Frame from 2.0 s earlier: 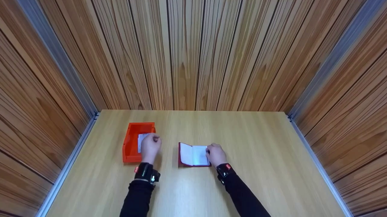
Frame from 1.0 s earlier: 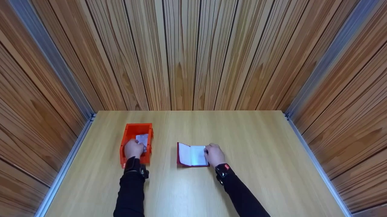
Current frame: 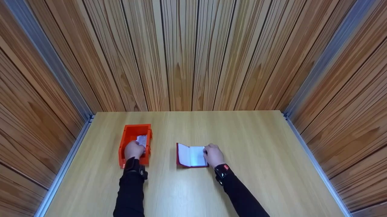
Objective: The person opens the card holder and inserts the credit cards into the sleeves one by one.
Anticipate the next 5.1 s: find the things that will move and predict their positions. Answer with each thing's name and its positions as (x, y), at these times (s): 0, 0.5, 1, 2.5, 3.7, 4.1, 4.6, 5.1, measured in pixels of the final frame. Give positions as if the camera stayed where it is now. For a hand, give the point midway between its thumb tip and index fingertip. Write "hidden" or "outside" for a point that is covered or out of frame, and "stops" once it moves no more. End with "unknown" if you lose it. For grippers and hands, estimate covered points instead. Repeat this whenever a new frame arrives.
white credit card: hidden (142, 142) (142, 141) (142, 139) (145, 129) (150, 129) (160, 132) (177, 136)
left hand: (142, 146) (141, 144) (142, 145) (140, 142) (143, 133) (147, 133) (156, 136) (174, 141)

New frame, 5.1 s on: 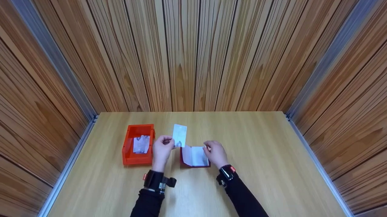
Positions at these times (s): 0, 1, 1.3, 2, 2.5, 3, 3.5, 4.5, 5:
white credit card: (179, 136) (197, 145) (198, 146) (200, 147) (203, 147) (203, 152) (198, 154) stops
left hand: (176, 141) (194, 150) (195, 152) (191, 148) (185, 147) (183, 153) (181, 155) stops

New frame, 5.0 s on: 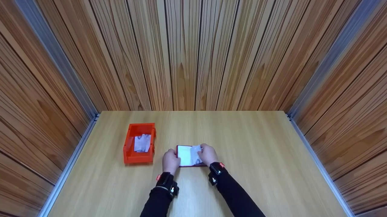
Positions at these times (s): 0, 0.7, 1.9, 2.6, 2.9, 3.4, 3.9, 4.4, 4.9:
white credit card: (197, 155) (196, 155) (192, 155) (188, 156) stops
right hand: (202, 150) (202, 150) (198, 152) (194, 152) (194, 152) (193, 153) (194, 150) (205, 146) (208, 147)

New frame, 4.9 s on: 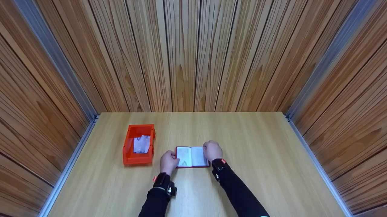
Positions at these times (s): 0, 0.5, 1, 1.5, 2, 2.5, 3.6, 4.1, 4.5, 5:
right hand: (207, 148) (206, 150) (205, 151) (203, 153) (197, 155) (193, 156) (187, 156) stops

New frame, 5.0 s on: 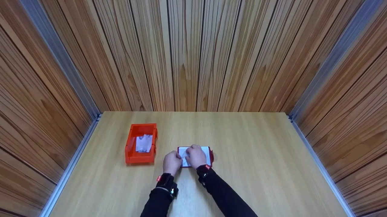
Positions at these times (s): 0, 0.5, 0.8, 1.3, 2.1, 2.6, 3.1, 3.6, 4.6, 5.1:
left hand: (183, 160) (183, 160) (182, 160) (182, 160) (182, 159) (182, 156) (173, 143) (145, 136) (147, 147) (147, 149)
right hand: (190, 155) (197, 148) (205, 149) (210, 152) stops

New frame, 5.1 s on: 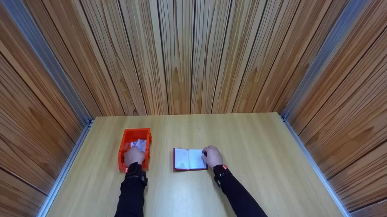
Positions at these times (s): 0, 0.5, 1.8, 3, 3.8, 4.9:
white credit card: hidden hidden (142, 146) (141, 142) (139, 138) (150, 131)
left hand: (142, 154) (144, 151) (144, 149) (140, 147) (136, 142) (147, 136)

